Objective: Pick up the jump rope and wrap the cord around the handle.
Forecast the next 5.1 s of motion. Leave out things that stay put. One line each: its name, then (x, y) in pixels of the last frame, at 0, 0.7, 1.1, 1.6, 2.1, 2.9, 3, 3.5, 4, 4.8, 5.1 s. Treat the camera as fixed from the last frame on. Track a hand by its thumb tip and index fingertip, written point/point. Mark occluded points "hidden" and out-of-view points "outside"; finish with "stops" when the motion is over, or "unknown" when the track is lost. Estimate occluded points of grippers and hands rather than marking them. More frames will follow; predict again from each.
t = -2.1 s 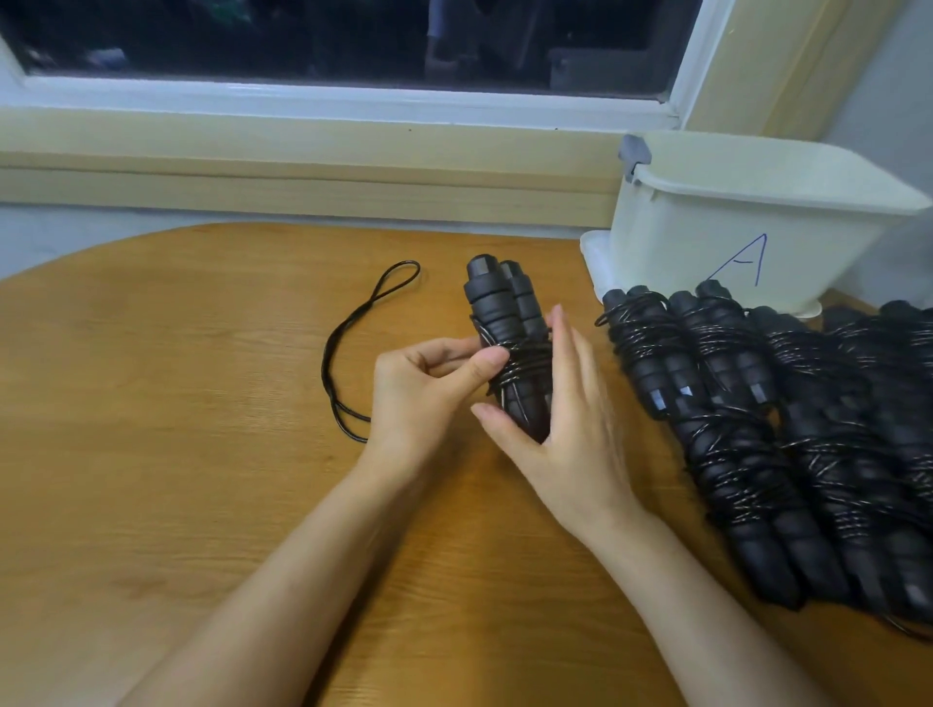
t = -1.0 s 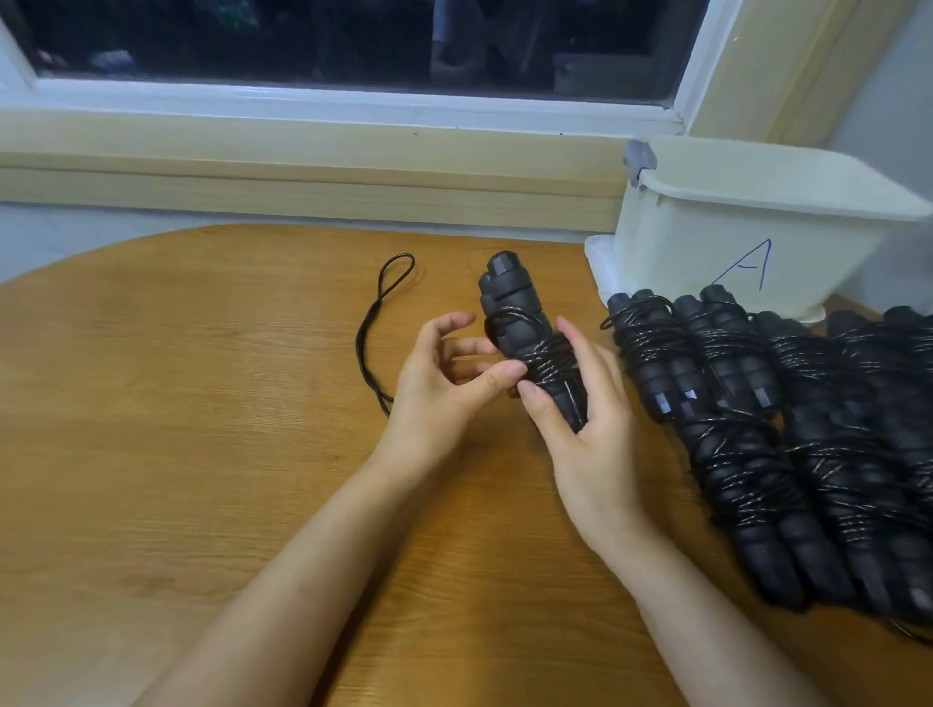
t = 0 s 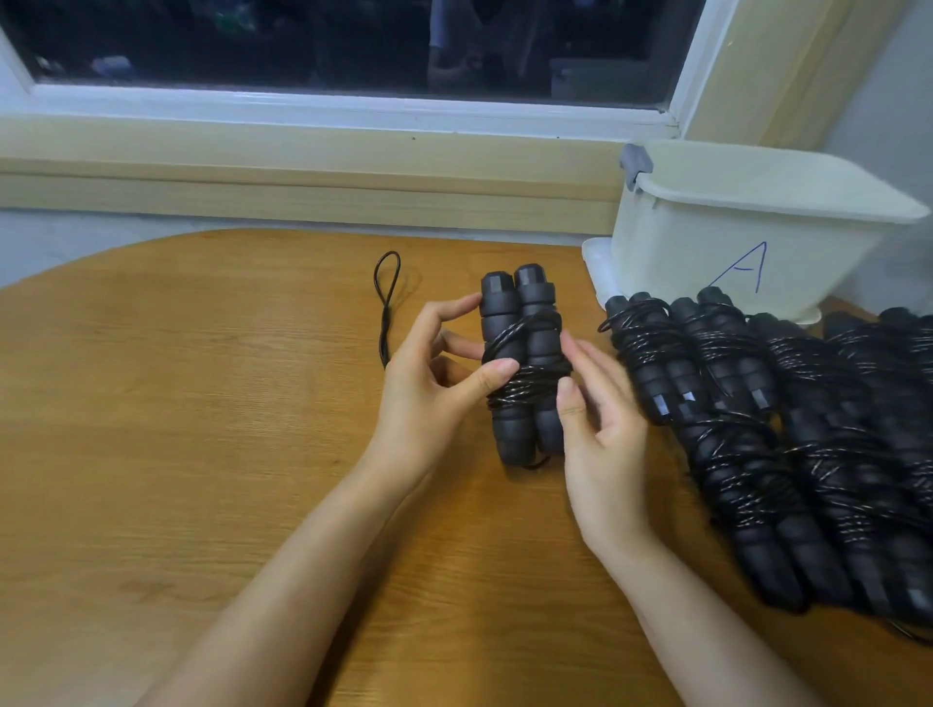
left hand: (512, 359)/(483, 295) (529, 384)/(501, 291) (529, 382)/(503, 291) (530, 388)/(510, 295) (522, 380)/(473, 278) (512, 376)/(469, 291) (504, 373)/(467, 292) (492, 366)/(473, 285) (509, 367)/(466, 307) (520, 365)/(460, 305) (532, 375)/(474, 305)
right hand: (562, 375)/(561, 330) (485, 419)/(568, 321) (502, 410)/(559, 325) (507, 402)/(560, 314) (508, 395)/(558, 313) (527, 388)/(549, 319) (527, 388)/(549, 317) (546, 385)/(559, 320) (561, 377)/(568, 322) (496, 412)/(529, 329) (485, 433)/(544, 331)

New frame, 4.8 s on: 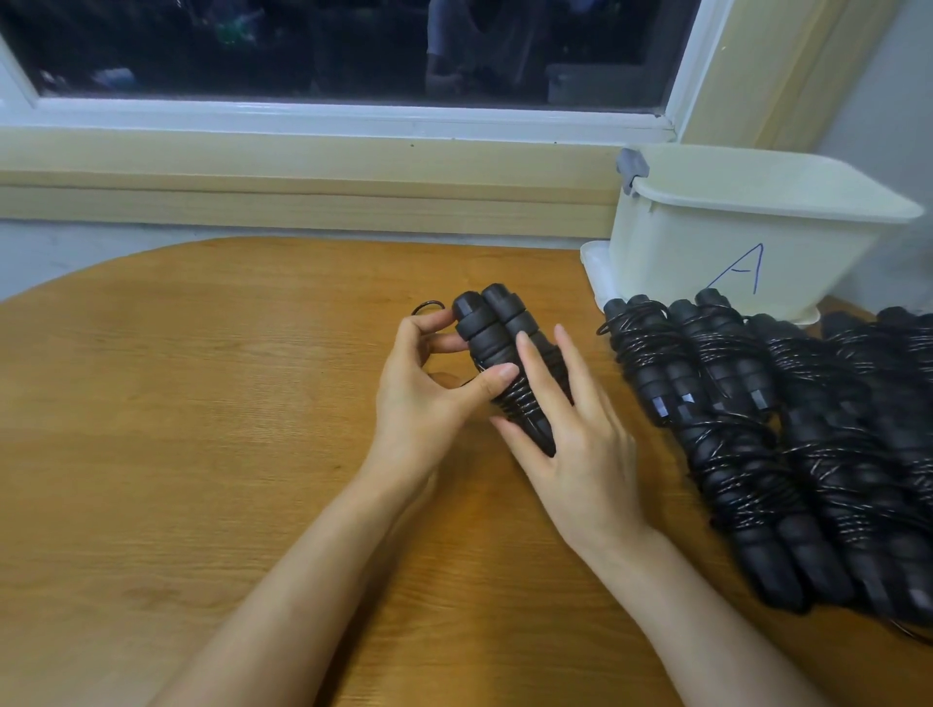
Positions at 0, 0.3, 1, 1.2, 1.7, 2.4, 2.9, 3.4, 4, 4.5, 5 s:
left hand: (518, 369)/(459, 310) (531, 379)/(473, 311) (514, 373)/(468, 285) (521, 370)/(465, 287) (510, 369)/(467, 301) (501, 368)/(476, 298) (505, 363)/(459, 314) (509, 373)/(471, 311) (515, 379)/(487, 302) (515, 375)/(467, 287) (528, 374)/(471, 304)
right hand: (496, 416)/(527, 333) (486, 436)/(542, 335) (506, 405)/(546, 331) (500, 406)/(538, 329) (490, 413)/(532, 329) (524, 399)/(548, 327) (530, 394)/(544, 340) (472, 432)/(543, 329) (502, 417)/(544, 323) (498, 416)/(546, 326) (495, 418)/(529, 333)

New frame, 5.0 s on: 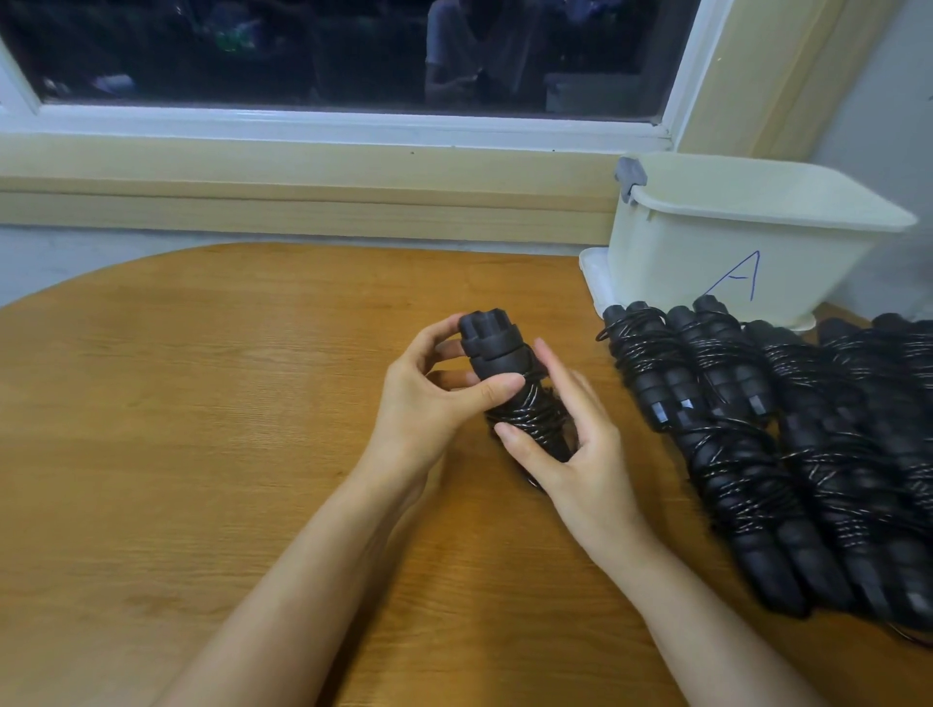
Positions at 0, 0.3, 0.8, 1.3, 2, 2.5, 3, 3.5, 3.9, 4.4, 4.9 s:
black jump rope with foam handles: (519, 399) (518, 401) (514, 405) (524, 396) (522, 394) (537, 391) (543, 386) (516, 389) (525, 394) (519, 399) (557, 391)
left hand: (530, 381)/(473, 311) (520, 385)/(475, 314) (505, 378)/(471, 319) (501, 372)/(472, 313) (508, 373)/(467, 321) (506, 381)/(489, 307) (504, 382)/(498, 305) (498, 371)/(469, 305) (514, 390)/(482, 324) (513, 390)/(473, 329) (514, 376)/(494, 315)
right hand: (497, 424)/(530, 340) (501, 423)/(533, 338) (519, 406)/(535, 341) (555, 387)/(553, 336) (503, 428)/(530, 336) (499, 425)/(544, 344) (521, 420)/(547, 334) (511, 413)/(528, 341) (503, 427)/(534, 334) (516, 415)/(517, 351) (545, 388)/(550, 335)

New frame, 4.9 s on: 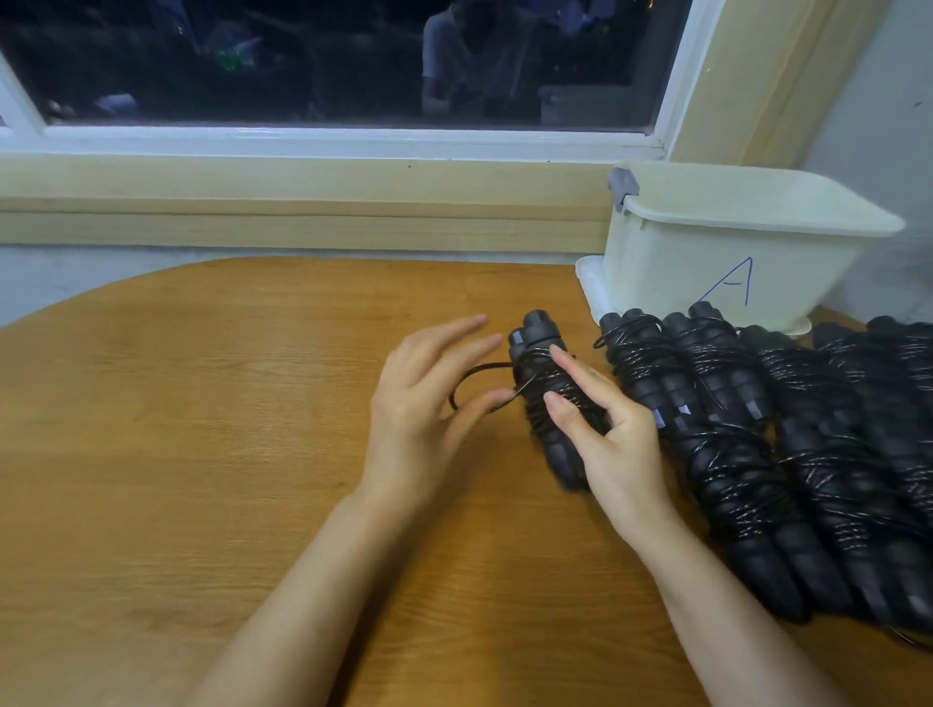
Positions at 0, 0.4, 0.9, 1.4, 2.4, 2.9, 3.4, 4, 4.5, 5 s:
black jump rope with foam handles: (554, 399) (559, 395) (527, 402) (519, 411) (509, 409) (537, 402) (513, 415) (546, 397) (510, 416) (536, 410)
left hand: (511, 385)/(490, 326) (511, 393)/(511, 372) (474, 352)/(484, 371) (484, 363)/(461, 401) (456, 345)/(447, 368) (485, 357)/(499, 401) (435, 322)/(465, 331) (527, 393)/(489, 408) (453, 342)/(467, 364) (481, 358)/(507, 384)
right hand: (542, 396)/(546, 344) (557, 385)/(565, 337) (550, 391)/(537, 340) (470, 448)/(529, 343) (483, 444)/(523, 345) (497, 427)/(550, 335) (488, 444)/(525, 347) (519, 423)/(554, 336) (498, 440)/(517, 355) (493, 430)/(541, 340)

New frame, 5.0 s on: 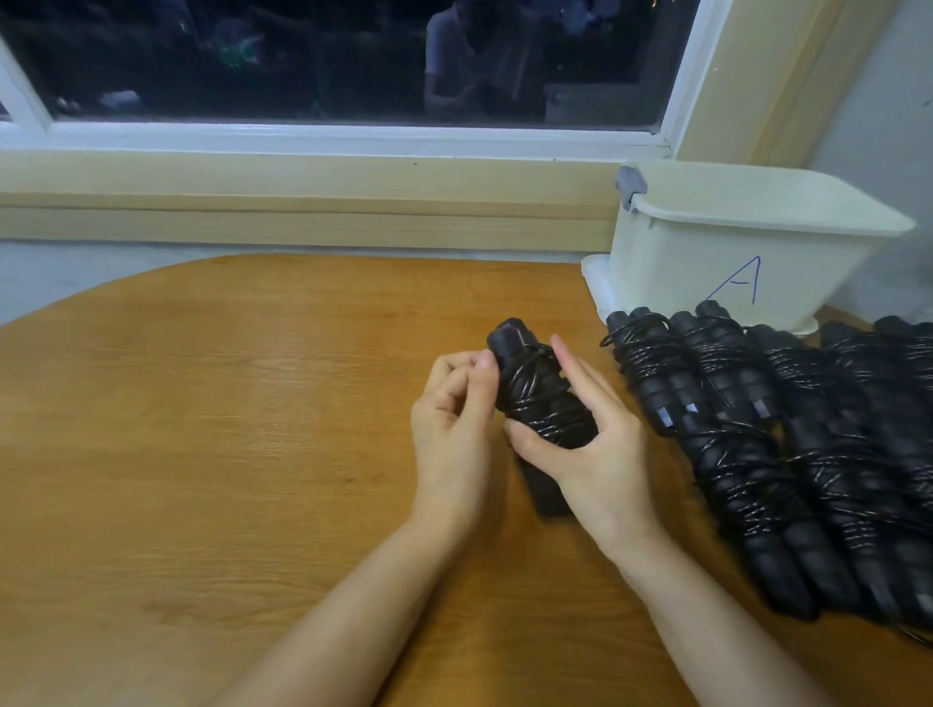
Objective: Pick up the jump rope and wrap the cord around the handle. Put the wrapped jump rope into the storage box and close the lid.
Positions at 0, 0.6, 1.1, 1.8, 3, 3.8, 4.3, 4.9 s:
black jump rope with foam handles: (542, 408) (534, 408) (514, 432) (514, 423) (655, 488) stops
cream plastic storage box marked A: (745, 246) (745, 246) (745, 246) (745, 246) (745, 246) (758, 182) (523, 267) (356, 374)
left hand: (492, 354)/(517, 381) (463, 345)/(469, 326) (464, 340)/(506, 351) (443, 335)/(479, 317) (624, 343)/(594, 307) (652, 239)/(670, 205) (376, 275)/(353, 208) (131, 432)/(139, 307)
right hand: (503, 427)/(551, 338) (516, 431)/(528, 352) (481, 465)/(507, 359) (481, 457)/(534, 342) (737, 356)/(778, 276) (727, 249)/(753, 225) (493, 374)/(506, 348) (469, 471)/(475, 411)

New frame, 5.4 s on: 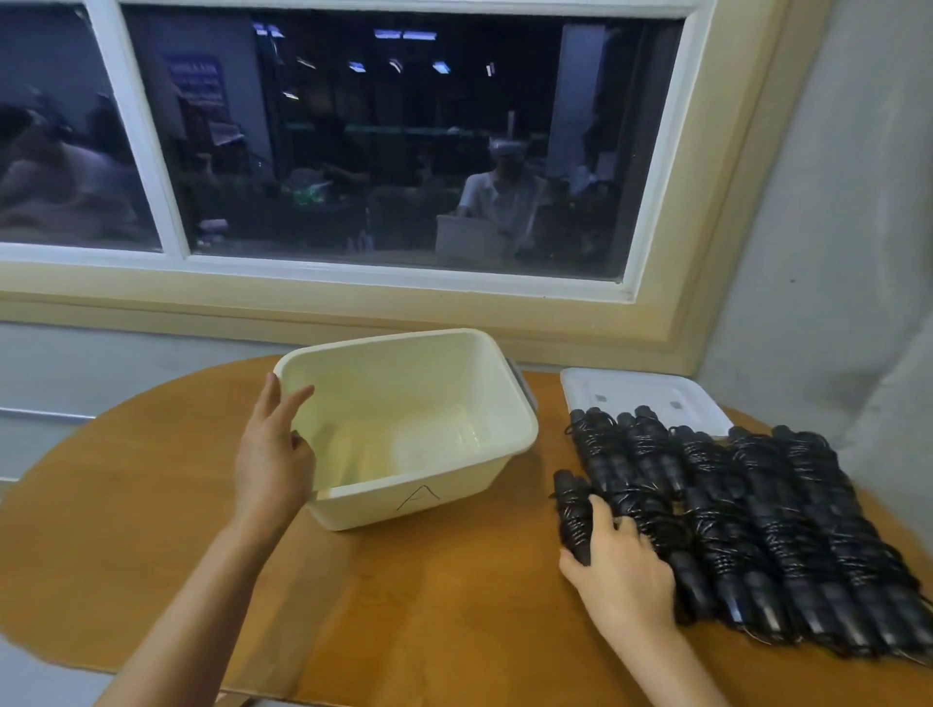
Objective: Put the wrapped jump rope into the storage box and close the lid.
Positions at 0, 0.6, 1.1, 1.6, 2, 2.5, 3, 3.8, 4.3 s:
black jump rope with foam handles: (580, 522) (429, 438) (400, 455) (396, 454) (388, 452) (388, 452) (387, 455) (393, 459) (377, 450)
cream plastic storage box marked A: (408, 426) (486, 434) (491, 437) (480, 435) (463, 429) (452, 423) (453, 422) (465, 430) (463, 444)
black jump rope with foam handles: (666, 547) (666, 547) (666, 547) (666, 547) (666, 547) (647, 529) (646, 509) (446, 428) (435, 451)
left hand: (283, 437)/(308, 383) (369, 424)/(358, 378) (374, 432)/(367, 388) (416, 469)/(413, 413) (413, 479)/(403, 422) (427, 482)/(408, 427) (426, 489)/(414, 413) (412, 486)/(404, 393) (457, 462)/(444, 386)
right hand: (557, 536)/(593, 481) (405, 446)/(435, 410) (422, 404)/(420, 419) (438, 407)/(432, 423) (467, 480)/(477, 511) (596, 534)/(653, 469) (614, 504)/(676, 458) (425, 435)/(460, 388) (463, 391)/(443, 409)

